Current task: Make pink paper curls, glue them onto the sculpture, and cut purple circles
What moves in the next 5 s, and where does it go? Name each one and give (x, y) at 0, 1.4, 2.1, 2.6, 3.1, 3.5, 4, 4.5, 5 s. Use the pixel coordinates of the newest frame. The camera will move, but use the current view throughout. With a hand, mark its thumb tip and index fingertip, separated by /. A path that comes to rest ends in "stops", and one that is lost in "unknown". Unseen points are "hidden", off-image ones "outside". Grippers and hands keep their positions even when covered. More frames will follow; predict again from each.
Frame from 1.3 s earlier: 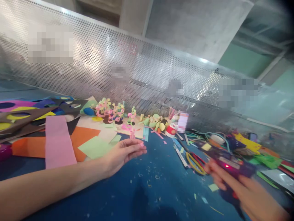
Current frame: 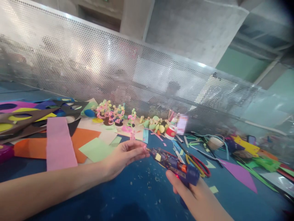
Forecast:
dark blue hot glue gun: (177, 166) (178, 166) (179, 167) (176, 167) (224, 173) (216, 182) (214, 183) stops
small pink paper curl: (145, 147) (145, 149) (145, 148) (145, 148) (144, 148) (144, 150) (139, 152) (136, 136) (134, 131)
left hand: (145, 149)/(146, 146) (145, 150)/(146, 148) (145, 149)/(146, 147) (145, 150)/(146, 148) (145, 151)/(145, 148) (144, 153)/(143, 151) (139, 154)/(142, 149) (135, 138)/(136, 135) (130, 132)/(132, 128)
right hand: (169, 172)/(176, 191) (170, 172)/(177, 194) (169, 172)/(172, 185) (168, 173)/(172, 187) (215, 175)/(220, 175) (218, 182)/(223, 181) (141, 153)/(143, 154) (137, 137)/(140, 136) (137, 132)/(140, 132)

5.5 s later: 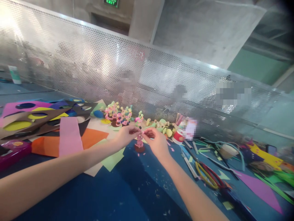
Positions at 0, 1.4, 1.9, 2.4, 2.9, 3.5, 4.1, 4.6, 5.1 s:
left hand: (140, 133)/(142, 133) (142, 138)/(142, 136) (141, 136)/(143, 136) (143, 136)/(143, 135) (144, 140)/(144, 137) (143, 137)/(144, 136) (142, 136)/(143, 137) (142, 134)/(143, 136) (134, 136)/(140, 131)
right hand: (144, 134)/(144, 134) (145, 137)/(144, 136) (144, 137)/(144, 134) (144, 138)/(143, 135) (145, 137)/(144, 135) (145, 137)/(144, 137) (145, 138)/(144, 132) (147, 137)/(144, 133) (147, 141)/(145, 140)

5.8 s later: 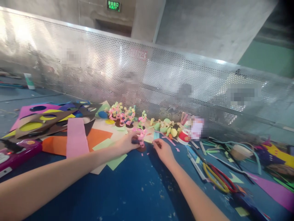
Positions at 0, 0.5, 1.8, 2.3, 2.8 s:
pink paper curl sculpture on brown base: (142, 139) (140, 138) (140, 128) (102, 117) (100, 119)
left hand: (141, 145)/(143, 134) (141, 146)/(143, 134) (141, 135)/(139, 125) (104, 121)/(105, 114) (101, 116)/(104, 114)

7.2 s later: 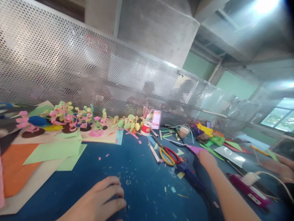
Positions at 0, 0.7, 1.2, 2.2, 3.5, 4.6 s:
purple paper sheet: (195, 150) (151, 138) (121, 167) (122, 179) stops
red and white paper cup: (146, 129) (146, 129) (146, 129) (146, 129) (148, 128) (121, 159)
right hand: (197, 154)/(199, 153) (168, 132)/(166, 137) (140, 158)/(141, 166) (149, 157)/(148, 156) (149, 123)/(150, 122) (151, 149)/(151, 148)

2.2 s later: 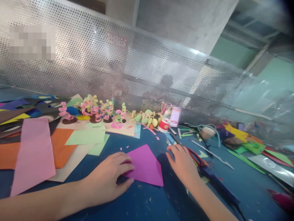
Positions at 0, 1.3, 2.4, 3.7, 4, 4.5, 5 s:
red and white paper cup: (164, 125) (167, 124) (143, 151) stops
white marker pen: (174, 151) (174, 151) (174, 150) (185, 156) (177, 171) (173, 173) (169, 176)
clear marker cap: hidden hidden hidden (167, 158) (155, 176) (152, 182) (147, 185)
left hand: (131, 178)/(138, 170) (133, 187)/(138, 175) (141, 165)/(144, 137) (144, 157)/(145, 141) (156, 182)/(150, 176) (153, 192)/(146, 188) (147, 190)/(140, 186)
right hand: (168, 153)/(168, 153) (169, 119)/(170, 118) (170, 146)/(170, 144) (179, 145)/(185, 158) (163, 160)/(170, 170) (162, 163)/(169, 172) (158, 165)/(165, 175)

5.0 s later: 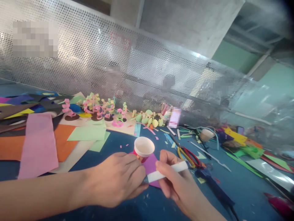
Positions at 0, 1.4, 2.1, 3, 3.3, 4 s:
white marker pen: (166, 172) (171, 184) (197, 166) (126, 182) (124, 177) (134, 177)
left hand: (145, 185)/(138, 181) (146, 191)/(145, 187) (138, 150)/(138, 129) (142, 140)/(147, 140) stops
right hand: (156, 161)/(163, 171) (149, 183)/(154, 177) (183, 155)/(180, 157) (130, 167)/(127, 172) (130, 166)/(126, 168) (137, 176)/(132, 178)

